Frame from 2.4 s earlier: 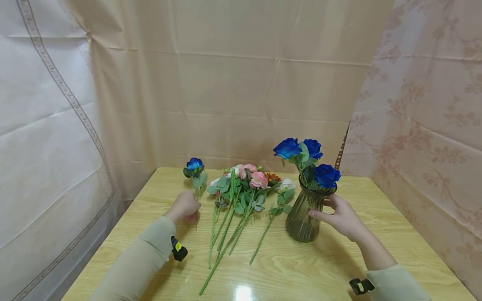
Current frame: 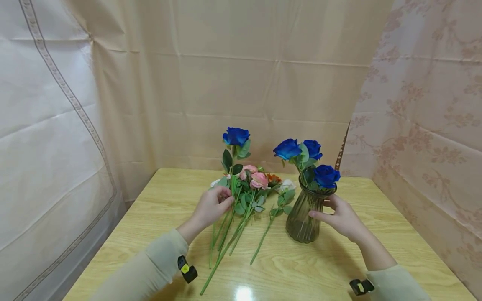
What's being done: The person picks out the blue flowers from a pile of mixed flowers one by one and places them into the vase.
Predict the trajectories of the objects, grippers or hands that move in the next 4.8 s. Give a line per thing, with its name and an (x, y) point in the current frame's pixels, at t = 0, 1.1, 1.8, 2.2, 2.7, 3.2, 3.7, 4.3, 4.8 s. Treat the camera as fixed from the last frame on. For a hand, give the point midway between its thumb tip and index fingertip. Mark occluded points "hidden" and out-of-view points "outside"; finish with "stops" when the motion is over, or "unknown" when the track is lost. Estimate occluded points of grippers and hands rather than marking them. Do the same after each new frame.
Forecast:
blue rose with leafy stem: (233, 159) (237, 161) (240, 162) (242, 164) (244, 165) (250, 168) (256, 174) stops
left hand: (234, 198) (237, 201) (239, 204) (240, 205) (241, 208) (245, 212) (250, 218) stops
right hand: (314, 199) (341, 178) (318, 181) (294, 191) (270, 191) (260, 188) (255, 190) stops

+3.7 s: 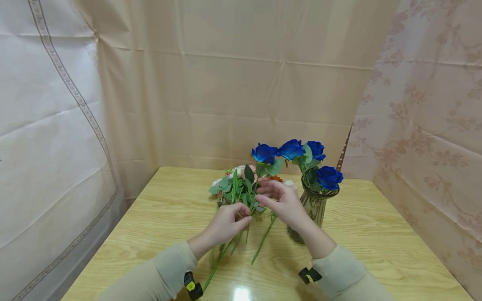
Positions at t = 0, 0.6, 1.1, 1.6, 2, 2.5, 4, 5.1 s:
blue rose with leafy stem: (259, 174) (261, 177) (261, 177) (269, 170) (287, 163) (311, 152) (375, 116) (343, 143)
left hand: (253, 218) (254, 222) (255, 220) (253, 209) (257, 201) (263, 195) (284, 177) (287, 185)
right hand: (258, 190) (256, 191) (256, 192) (264, 186) (280, 178) (302, 166) (361, 130) (334, 155)

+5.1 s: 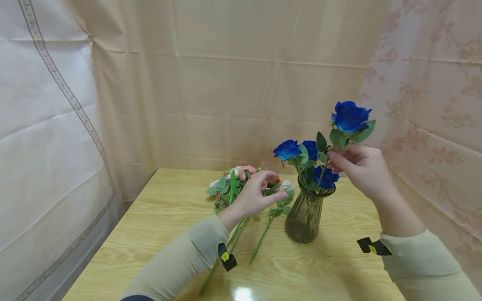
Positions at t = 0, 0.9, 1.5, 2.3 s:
blue rose with leafy stem: (337, 142) (318, 173) (319, 181) (321, 187)
left hand: (283, 185) (281, 197) (278, 202) (263, 189)
right hand: (329, 154) (316, 184) (321, 188) (348, 177)

